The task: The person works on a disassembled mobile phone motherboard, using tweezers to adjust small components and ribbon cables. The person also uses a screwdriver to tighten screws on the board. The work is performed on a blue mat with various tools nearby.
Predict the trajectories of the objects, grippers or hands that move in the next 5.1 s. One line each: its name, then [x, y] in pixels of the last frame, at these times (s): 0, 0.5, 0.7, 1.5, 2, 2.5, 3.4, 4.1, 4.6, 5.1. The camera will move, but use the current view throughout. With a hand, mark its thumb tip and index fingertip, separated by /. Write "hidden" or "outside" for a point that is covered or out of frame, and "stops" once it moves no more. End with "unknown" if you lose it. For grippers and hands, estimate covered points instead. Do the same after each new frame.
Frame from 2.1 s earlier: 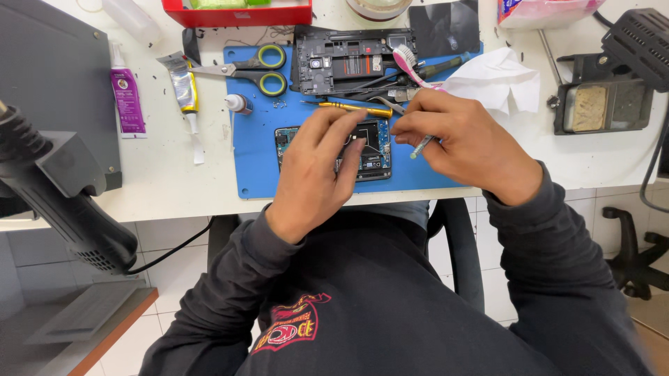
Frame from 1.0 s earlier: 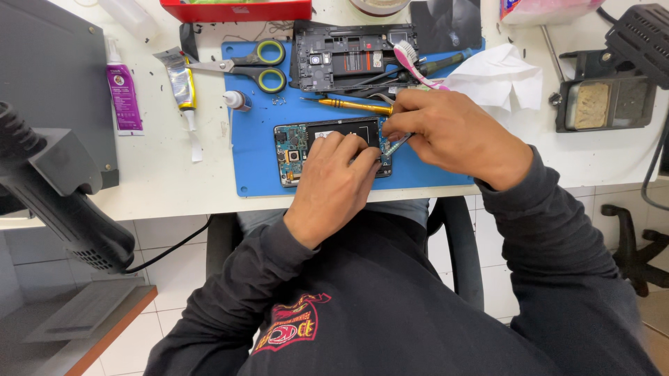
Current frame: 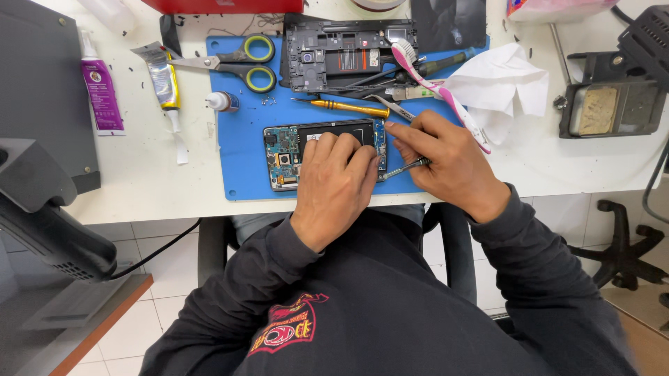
green patterned metal tweezers: [416, 164] [411, 171] [410, 171] [407, 171] [406, 171] [397, 175] [410, 170] [406, 167] [411, 176] [410, 177]
right hand: [398, 141]/[389, 133] [390, 145]/[381, 137] [391, 146]/[381, 138] [390, 145]/[381, 136] [391, 147]/[379, 138] [404, 155]/[379, 138] [389, 147]/[382, 134] [397, 145]/[382, 139] [393, 149]/[386, 143] [392, 150]/[386, 146]

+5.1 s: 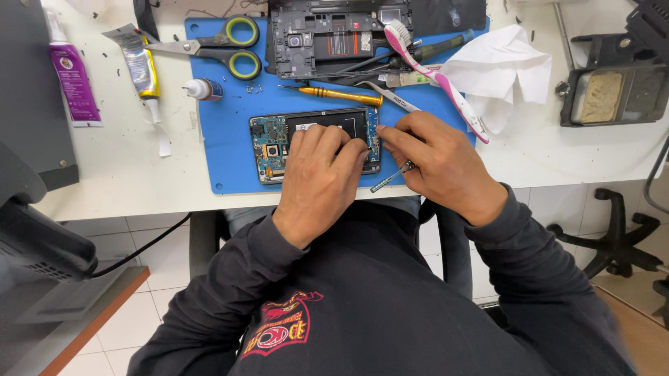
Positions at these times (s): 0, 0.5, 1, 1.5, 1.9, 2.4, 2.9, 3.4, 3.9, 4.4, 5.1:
green patterned metal tweezers: [403, 168] [399, 168] [400, 168] [391, 172] [388, 169] [387, 168] [387, 179] [383, 184] stops
left hand: [364, 149]/[362, 148] [361, 150]/[361, 150] [360, 152]/[359, 152] [358, 150]/[359, 151] [353, 153]/[356, 147] [350, 151]/[356, 150] [340, 149]/[356, 150] [330, 146]/[339, 138] [344, 161]/[342, 157] [341, 165]/[342, 162] [342, 165]/[343, 163]
right hand: [385, 139]/[379, 135] [394, 140]/[372, 135] [400, 141]/[375, 135] [402, 142]/[376, 140] [394, 145]/[376, 139] [396, 142]/[375, 138] [394, 157]/[373, 150] [383, 166]/[370, 151] [373, 169]/[368, 150] stops

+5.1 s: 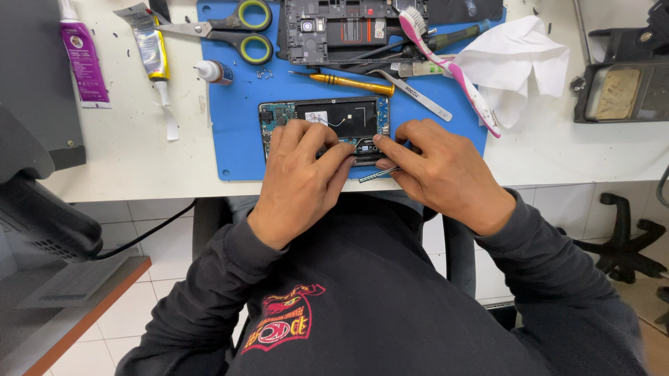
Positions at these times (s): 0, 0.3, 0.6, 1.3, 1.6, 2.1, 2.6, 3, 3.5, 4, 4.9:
green patterned metal tweezers: [389, 171] [390, 171] [390, 171] [388, 172] [387, 172] [388, 173] [389, 171] [390, 169] [403, 168] [387, 139] [389, 133]
left hand: [349, 154]/[351, 153] [349, 154]/[351, 147] [348, 155]/[353, 149] [352, 154]/[349, 154] [350, 151]/[345, 153] [337, 152]/[345, 152] [349, 158]/[349, 152] [343, 156]/[342, 155] [341, 157]/[342, 154] [338, 161]/[344, 156] [332, 163]/[342, 155]
right hand: [379, 160]/[374, 141] [380, 158]/[375, 139] [379, 159]/[374, 139] [379, 160]/[374, 139] [379, 160]/[377, 140] [379, 158]/[377, 139] [378, 158]/[376, 140] [380, 160]/[377, 139] [382, 150]/[374, 140] [366, 140]/[370, 148] [366, 139]/[373, 144]

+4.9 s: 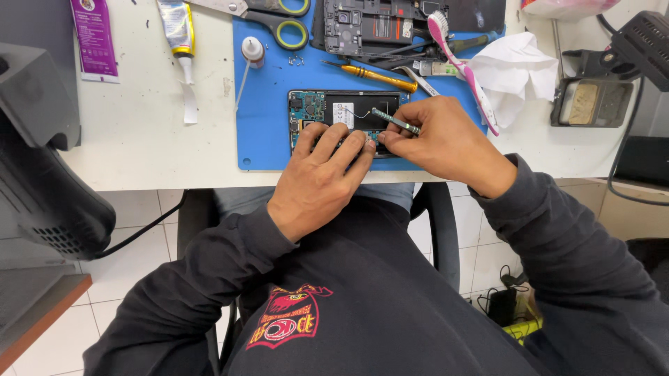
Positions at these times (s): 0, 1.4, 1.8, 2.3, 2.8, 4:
green patterned metal tweezers: [409, 127] [434, 117] [489, 88] [452, 114] [438, 115] [437, 112]
opened phone with exposed motherboard: [348, 124] [348, 123] [348, 118] [343, 109] stops
left hand: [361, 152]/[370, 145] [363, 156]/[366, 141] [358, 154]/[367, 135] [353, 142]/[361, 124] [355, 141]/[363, 126] [355, 139]/[357, 131]
right hand: [386, 132]/[391, 137] [413, 128]/[406, 125] [471, 97]/[449, 91] [419, 124]/[425, 109] [397, 125]/[402, 112] [397, 124]/[402, 115]

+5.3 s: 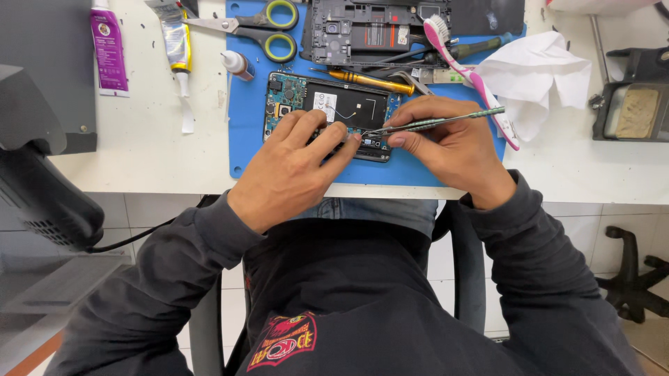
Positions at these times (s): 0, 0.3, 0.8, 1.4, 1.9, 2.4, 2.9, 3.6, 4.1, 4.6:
green patterned metal tweezers: [435, 122] [452, 110] [456, 108] [449, 94] [482, 108] [456, 120] [462, 116] [460, 114] [449, 116] [449, 118]
left hand: [337, 147]/[351, 142] [334, 147]/[348, 143] [332, 149]/[352, 137] [334, 145]/[351, 138] [337, 144]/[352, 138] [350, 156]/[352, 140] [348, 153]/[352, 138] stops
right hand: [387, 138]/[396, 127] [407, 119]/[416, 114] [435, 107]/[421, 103] [428, 112]/[424, 93] [442, 120]/[446, 106] [420, 126]/[429, 124] [425, 119]/[434, 117] [422, 117]/[431, 115] [412, 121]/[421, 119] [412, 124]/[421, 120]

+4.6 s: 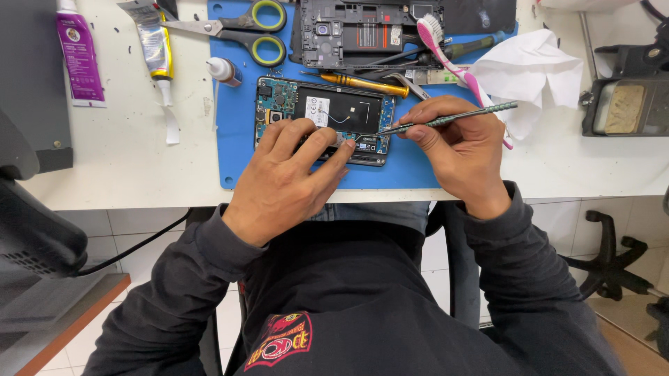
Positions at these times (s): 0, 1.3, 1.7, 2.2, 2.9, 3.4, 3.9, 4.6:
green patterned metal tweezers: [445, 120] [439, 125] [440, 120] [431, 121] stops
right hand: [407, 127]/[417, 123] [399, 129]/[409, 127] stops

